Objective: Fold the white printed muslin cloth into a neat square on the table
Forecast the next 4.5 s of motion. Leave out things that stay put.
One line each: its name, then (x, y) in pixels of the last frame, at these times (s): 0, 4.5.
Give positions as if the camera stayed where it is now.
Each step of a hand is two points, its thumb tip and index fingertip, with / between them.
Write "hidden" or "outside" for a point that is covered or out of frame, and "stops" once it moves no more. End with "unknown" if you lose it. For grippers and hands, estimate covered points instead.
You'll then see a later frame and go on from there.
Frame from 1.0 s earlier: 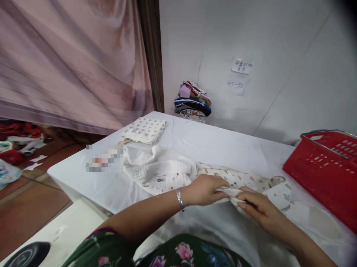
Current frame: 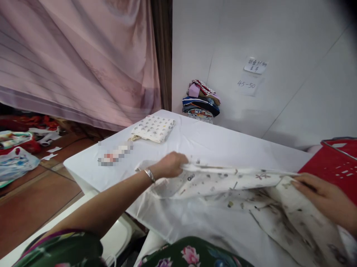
white printed muslin cloth: (245, 187) (231, 185)
left hand: (180, 168)/(185, 169) (166, 145)/(170, 143)

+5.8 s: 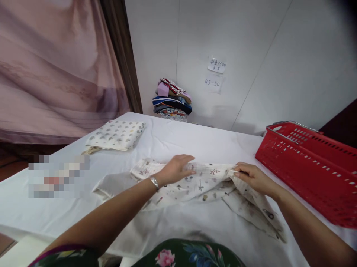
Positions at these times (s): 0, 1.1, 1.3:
white printed muslin cloth: (206, 184) (196, 188) (198, 183)
left hand: (194, 172)/(195, 158) (144, 155)/(142, 153) (158, 160)/(158, 159)
right hand: (235, 172)/(235, 178) (322, 178)/(316, 181) (326, 172)/(322, 173)

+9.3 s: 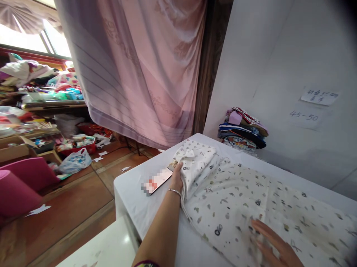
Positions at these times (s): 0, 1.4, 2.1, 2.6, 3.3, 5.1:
white printed muslin cloth: (261, 206) (257, 206) (255, 206) (255, 206) (255, 204) outside
left hand: (184, 163)/(182, 160) (196, 166)/(195, 168) (197, 166)/(198, 162) (196, 166)/(198, 161) (195, 166)/(201, 164) (248, 247)/(256, 238)
right hand: (259, 242)/(251, 225) (207, 165)/(211, 158) (200, 169)/(199, 165) (199, 169)/(197, 165) (196, 165)/(199, 171) outside

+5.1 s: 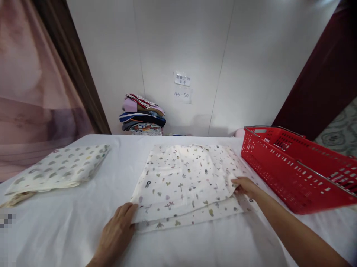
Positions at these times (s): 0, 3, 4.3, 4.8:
white printed muslin cloth: (186, 184) (183, 192) (189, 185) (197, 182)
left hand: (126, 223)/(137, 207) (139, 188)/(140, 182) (161, 179)/(161, 174) (176, 152)/(181, 148)
right hand: (232, 178)/(235, 177) (228, 177)/(230, 182) unknown

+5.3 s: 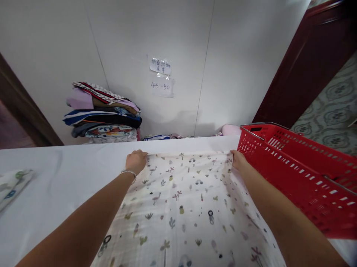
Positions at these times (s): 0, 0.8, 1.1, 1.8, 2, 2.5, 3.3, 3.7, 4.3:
white printed muslin cloth: (187, 206) (179, 211) (179, 216) (175, 223) (174, 222) (174, 222) (173, 222) (172, 222) (167, 226)
left hand: (145, 156)/(147, 154) (135, 173)/(136, 166) (119, 207)/(122, 200) (124, 233)/(128, 221) (124, 233)/(128, 220) (124, 234)/(128, 221) (124, 234)/(128, 221) (124, 234)/(129, 221) (125, 231)/(130, 219)

